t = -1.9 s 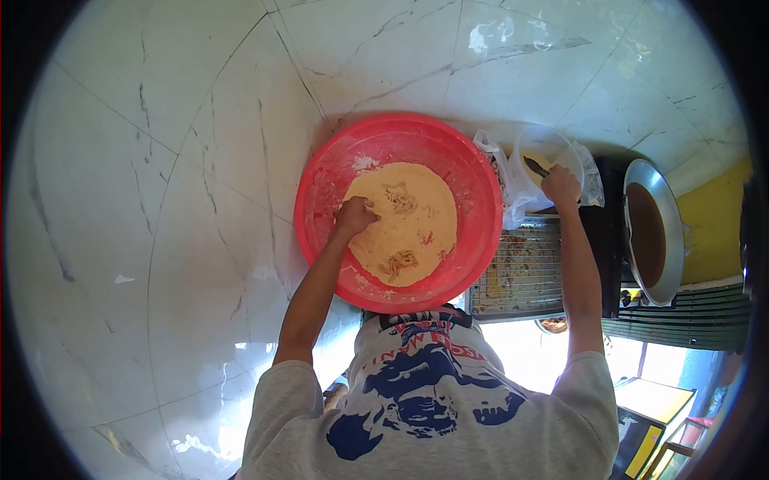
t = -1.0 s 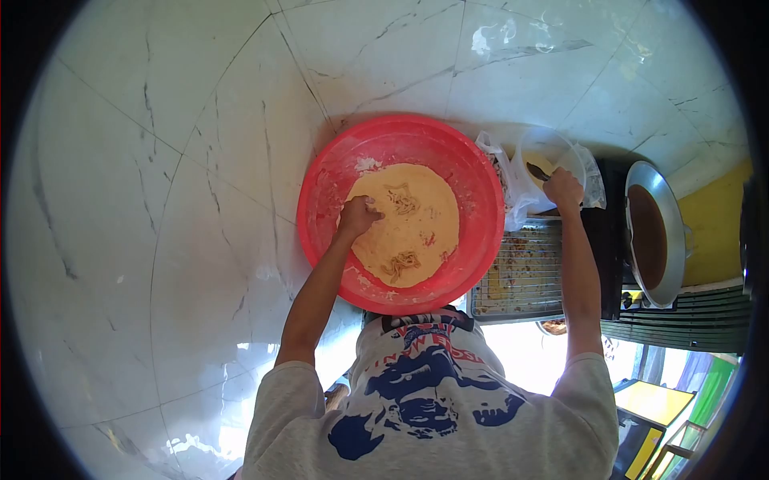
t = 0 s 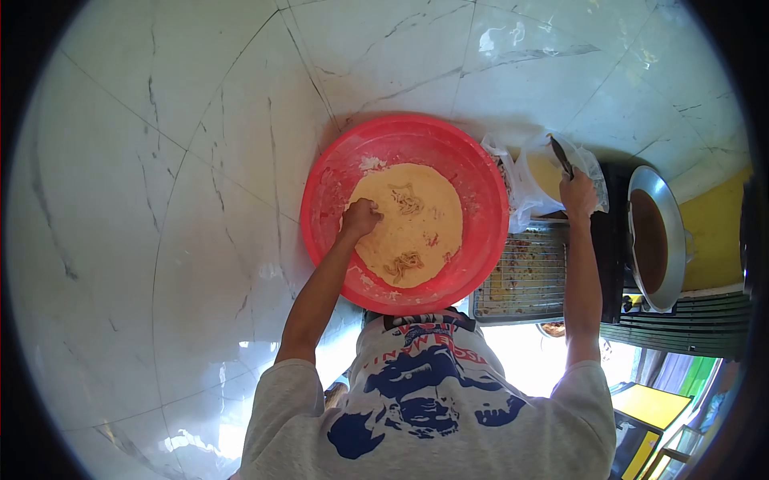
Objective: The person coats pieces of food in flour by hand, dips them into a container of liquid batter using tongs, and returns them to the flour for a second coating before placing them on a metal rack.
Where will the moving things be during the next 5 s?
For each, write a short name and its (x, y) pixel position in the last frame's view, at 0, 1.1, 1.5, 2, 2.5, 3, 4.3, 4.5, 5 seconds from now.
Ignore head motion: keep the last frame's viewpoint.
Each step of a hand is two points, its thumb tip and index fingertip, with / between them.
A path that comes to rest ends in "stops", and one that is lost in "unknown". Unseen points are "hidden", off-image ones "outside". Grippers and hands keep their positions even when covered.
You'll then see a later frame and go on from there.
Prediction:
black tongs: (561, 157) (523, 152) (425, 255) (437, 231) (431, 219) (499, 165) (545, 166) (549, 168) (543, 172)
left hand: (382, 217)/(373, 208) (384, 215)/(382, 211) (383, 216)/(385, 215) (393, 216)/(398, 213) (402, 215)/(403, 207) (395, 210)/(394, 202) (398, 199)/(396, 195) (396, 194)/(394, 188) (399, 207)/(400, 207)
right hand: (568, 175)/(573, 174) (533, 169)/(535, 155) (447, 260)/(446, 253) (457, 241)/(455, 230) (452, 230)/(450, 220) (508, 181)/(513, 171) (554, 182)/(559, 180) stops

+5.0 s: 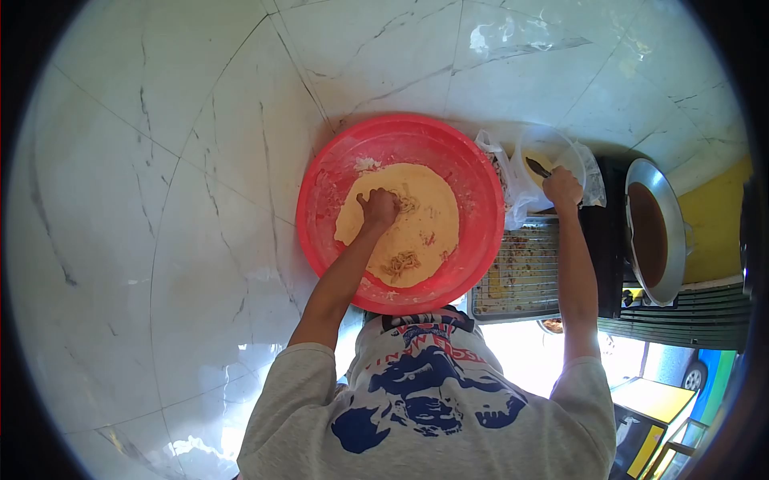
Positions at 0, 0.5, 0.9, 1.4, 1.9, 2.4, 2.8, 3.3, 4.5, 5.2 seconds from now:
black tongs: (538, 168) (535, 172) (555, 155) (548, 162) (550, 159) (456, 206) (428, 249) (426, 214) (499, 154) (540, 167)
left hand: (395, 207)/(396, 207) (380, 210)/(378, 206) (368, 211)/(370, 210) (368, 216)/(368, 214) (367, 218)/(368, 217) (374, 213)/(371, 213) (384, 209)/(381, 207) (392, 210)/(390, 200) (387, 216)/(386, 203) (396, 206)/(398, 202)
right hand: (552, 179)/(556, 177) (550, 180)/(555, 177) (558, 173)/(565, 171) (558, 177)/(565, 170) (560, 175)/(566, 167) (477, 214)/(478, 209) (446, 254)/(446, 244) (445, 228)/(445, 210) (511, 167)/(513, 153) (552, 182)/(558, 176)

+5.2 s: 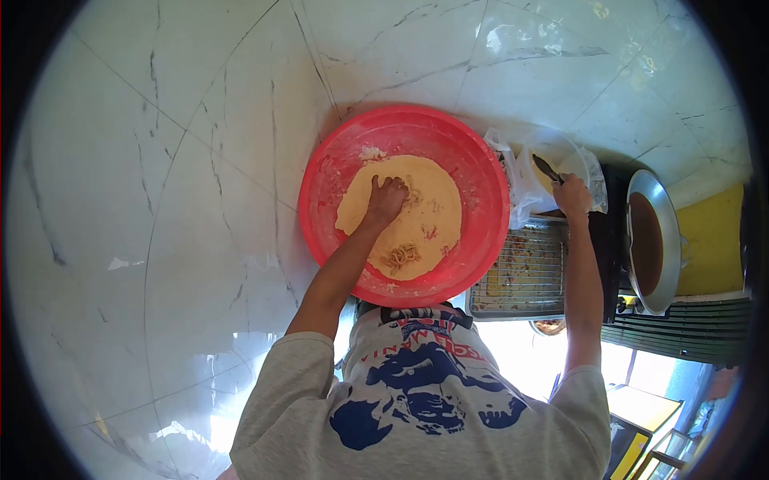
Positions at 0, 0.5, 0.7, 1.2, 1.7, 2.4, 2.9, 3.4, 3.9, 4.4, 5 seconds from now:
black tongs: (547, 169) (544, 185) (541, 172) (549, 164) (545, 173) (542, 183) (543, 175) (552, 163) (566, 159) (564, 163) (433, 246)
left hand: (400, 197)/(402, 193) (405, 193)/(399, 183) (398, 211)/(396, 198) (400, 209)/(393, 192) (397, 213)/(392, 200) (392, 217)/(388, 210) (393, 215)/(390, 210) (395, 211)/(392, 207) (398, 211)/(394, 209) (394, 208)/(392, 211) (393, 201)/(394, 199)
right hand: (557, 185)/(563, 180) (554, 185)/(559, 181) (556, 182)/(560, 179) (558, 181)/(562, 180) (558, 184)/(563, 183) (555, 185)/(560, 182) (558, 184)/(563, 181) (559, 179)/(564, 180) (570, 177)/(576, 176) (570, 182)/(576, 179) (458, 252)/(458, 245)

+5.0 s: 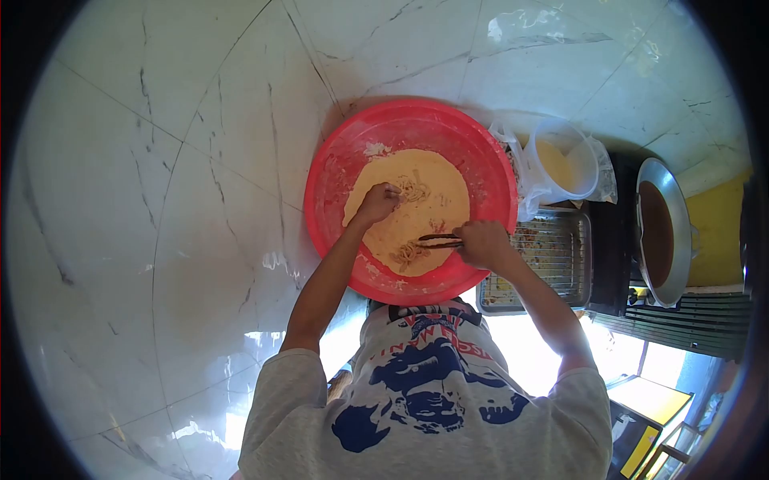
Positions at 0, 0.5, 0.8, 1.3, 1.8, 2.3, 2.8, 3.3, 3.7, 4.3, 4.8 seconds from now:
black tongs: (441, 241) (443, 232) (439, 210) (447, 221) (563, 145) (557, 170) (558, 161) (558, 156) (550, 170) (561, 153) (574, 155)
left hand: (399, 197)/(401, 195) (404, 195)/(406, 194) (406, 200)/(408, 194) (398, 206)/(392, 191) (401, 194)/(399, 194) (411, 192)/(409, 192) (412, 191)/(413, 182) (385, 210)/(384, 197) (387, 214)/(385, 205) (386, 219)/(386, 215) (391, 216)/(387, 214)
right hand: (466, 247)/(465, 240) (463, 245)/(460, 228) (460, 224)/(460, 208) (466, 227)/(467, 220) (563, 164)/(572, 156) (573, 177)/(576, 174) (570, 175)/(574, 172) (569, 173)/(573, 169) (562, 175)/(567, 171) (568, 169)/(574, 167) (581, 169)/(587, 165)

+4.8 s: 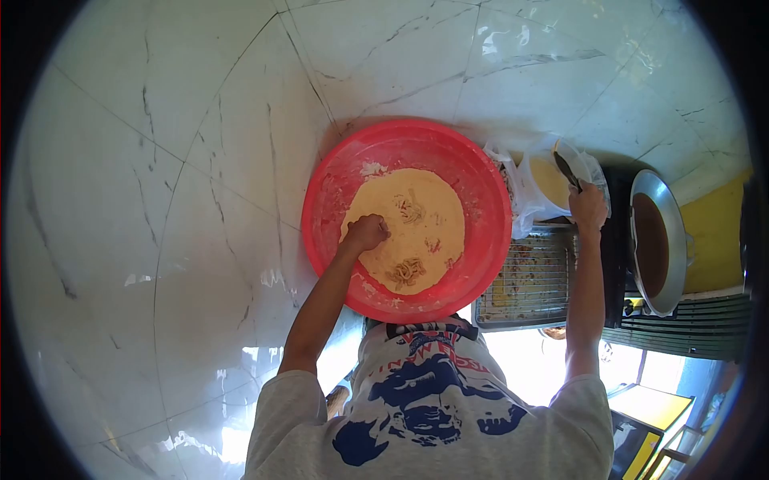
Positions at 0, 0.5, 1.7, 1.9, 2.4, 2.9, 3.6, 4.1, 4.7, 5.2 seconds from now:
black tongs: (567, 172) (565, 174) (430, 238) (427, 233) (435, 242) (543, 168) (548, 194) (547, 190) (556, 173) (547, 195)
left hand: (387, 235)/(383, 233) (385, 233)/(385, 229) (392, 222)/(397, 220) (394, 222)/(399, 219) (385, 225)/(382, 214) (420, 215)/(413, 213) (409, 218)/(405, 213) (400, 217)/(398, 215) stops
right hand: (574, 185)/(581, 181) (571, 190)/(579, 182) (446, 251)/(451, 242) (442, 246)/(447, 238) (459, 251)/(458, 248) (549, 186)/(557, 179) (561, 197)/(565, 191) (562, 194)/(566, 190) (562, 190)/(568, 190) (557, 195)/(561, 190)

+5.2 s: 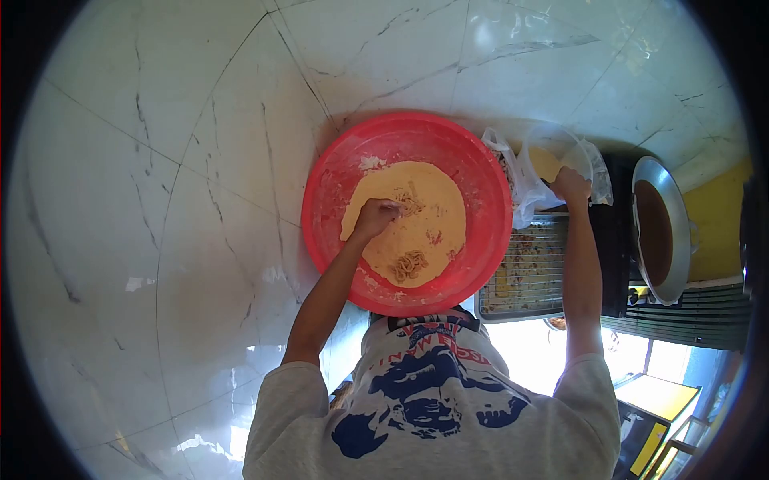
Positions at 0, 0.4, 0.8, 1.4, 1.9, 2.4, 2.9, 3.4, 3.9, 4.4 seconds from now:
black tongs: (548, 184) (552, 160) (566, 153) (562, 162) (510, 154) (435, 247) (436, 212) (461, 190) (557, 161) (545, 179)
left hand: (400, 211)/(402, 208) (399, 213)/(394, 204) (398, 214)/(393, 203) (395, 218)/(393, 207) (394, 208)/(389, 196) (402, 207)/(399, 202) (403, 204)/(403, 199) (388, 215)/(386, 202) (407, 211)/(409, 203) (410, 205)/(411, 203)
right hand: (558, 184)/(562, 178) (558, 177)/(566, 175) (572, 169)/(580, 167) (567, 178)/(576, 171) (524, 170)/(525, 157) (454, 251)/(455, 241) (453, 226)/(455, 212) (477, 202)/(479, 190) (563, 179)/(570, 176) (556, 181)/(562, 176)

